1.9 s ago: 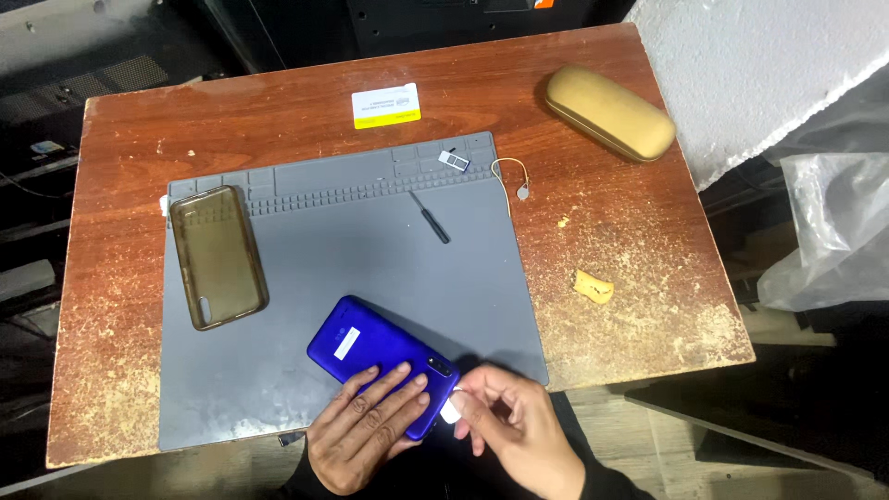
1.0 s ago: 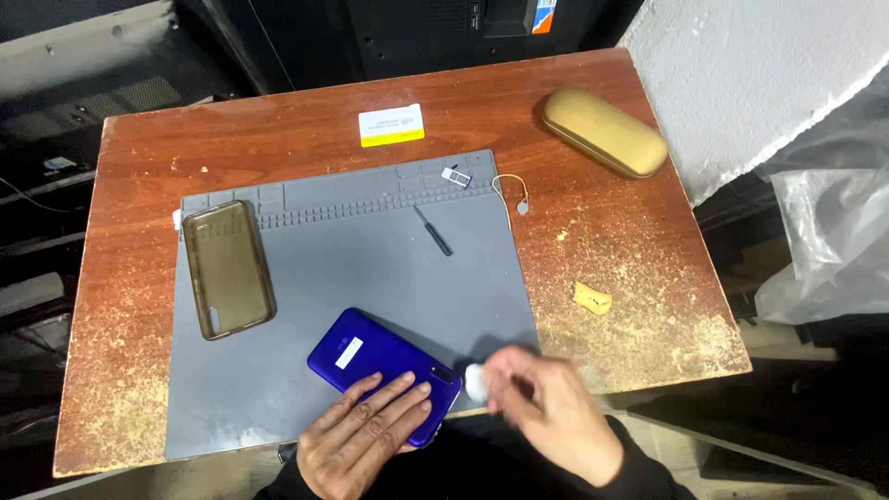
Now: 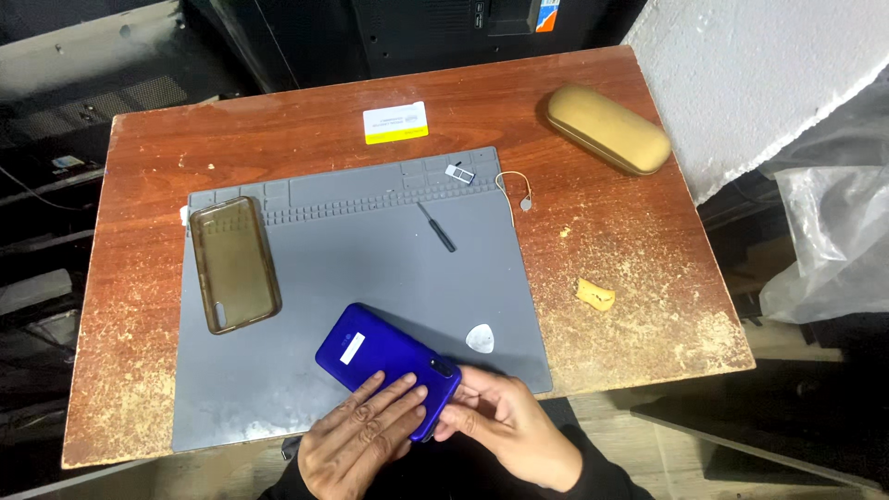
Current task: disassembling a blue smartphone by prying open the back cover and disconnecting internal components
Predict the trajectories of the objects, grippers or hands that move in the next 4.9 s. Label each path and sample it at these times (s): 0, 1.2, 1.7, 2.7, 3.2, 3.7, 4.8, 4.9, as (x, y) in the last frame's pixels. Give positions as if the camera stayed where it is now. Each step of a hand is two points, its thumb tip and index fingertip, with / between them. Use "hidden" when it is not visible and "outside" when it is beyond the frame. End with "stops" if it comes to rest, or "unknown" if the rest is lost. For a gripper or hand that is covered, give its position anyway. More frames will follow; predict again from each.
blue phone back cover: (388, 369) (389, 367) (387, 365) (370, 383) (369, 383) (365, 394) (367, 384) (366, 385)
white plastic pry pick: (479, 337) (479, 337) (479, 337) (469, 337) (441, 429) (427, 453) (432, 437) (431, 438)
left hand: (426, 425)/(425, 406) (436, 403)/(452, 361) (427, 388)/(442, 376) (417, 454)/(412, 402) (411, 449)/(402, 407) (398, 470)/(393, 423) (407, 455)/(400, 422) (406, 456)/(399, 423)
right hand: (441, 414)/(426, 402) (444, 403)/(438, 410) (441, 406)/(423, 393) (479, 354)/(477, 325) (445, 439)/(445, 444) (434, 454)/(434, 468) (434, 431)/(430, 442) (435, 435)/(430, 439)

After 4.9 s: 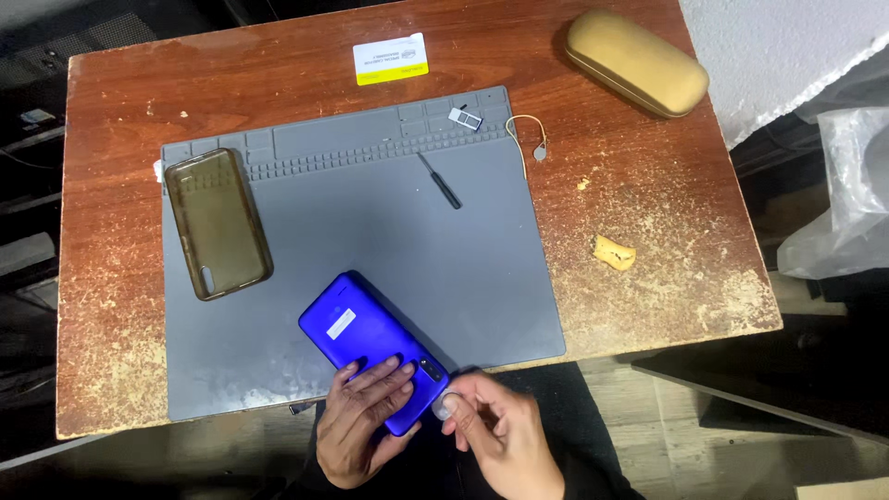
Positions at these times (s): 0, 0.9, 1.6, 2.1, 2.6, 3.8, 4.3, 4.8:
blue phone back cover: (374, 351) (356, 368) (367, 361) (363, 363) (402, 331) (377, 327) stops
white plastic pry pick: (444, 406) (431, 401) (424, 358) (419, 365) (447, 337) (403, 349) (396, 352) (409, 359)
left hand: (418, 423)/(410, 389) (381, 460)/(372, 426) (400, 448)/(392, 406) (422, 438)/(328, 331) (432, 424)/(398, 309) (382, 425)/(377, 325) (411, 427)/(368, 321) (383, 423)/(386, 336)
right hand: (448, 400)/(442, 404) (439, 394)/(439, 406) (431, 351)/(431, 361) (426, 362)/(427, 369) (459, 337)/(446, 336) (404, 341)/(403, 360) (396, 342)/(396, 364) (407, 349)/(408, 370)

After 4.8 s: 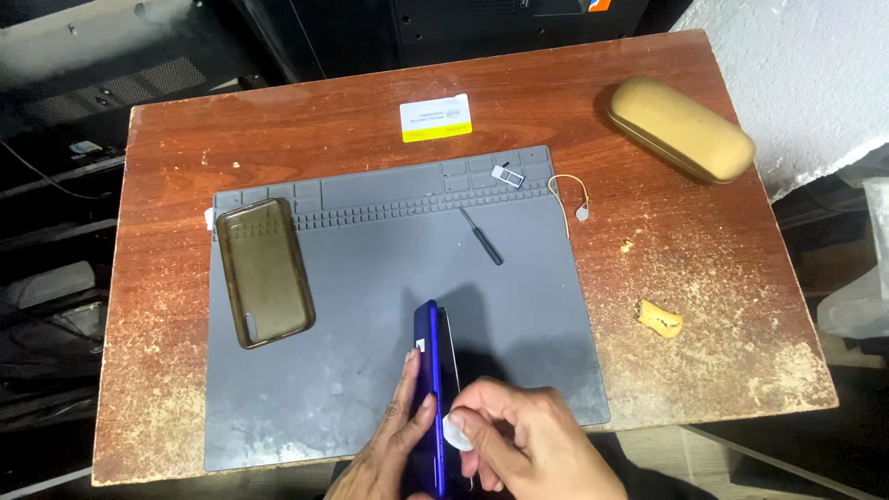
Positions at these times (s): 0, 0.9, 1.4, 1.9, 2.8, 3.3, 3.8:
blue phone back cover: (426, 396) (451, 397) (465, 396) (465, 398) (462, 395) (466, 400) (381, 343)
black phone body with battery: (447, 382) (497, 424) (549, 441) (537, 464) stops
white plastic pry pick: (457, 431) (476, 466) (481, 461) (501, 384) (505, 366) (512, 336) (501, 326)
left hand: outside/(434, 403) outside/(459, 402) (454, 459)/(475, 419) (456, 453)/(470, 421) (482, 470)/(475, 419) outside/(476, 438) (352, 390)/(344, 357)
right hand: (454, 418)/(454, 439) (470, 453)/(481, 473) (480, 445)/(485, 462) (498, 371)/(495, 386) (504, 366)/(502, 378) (503, 333)/(509, 348) (510, 324)/(500, 335)

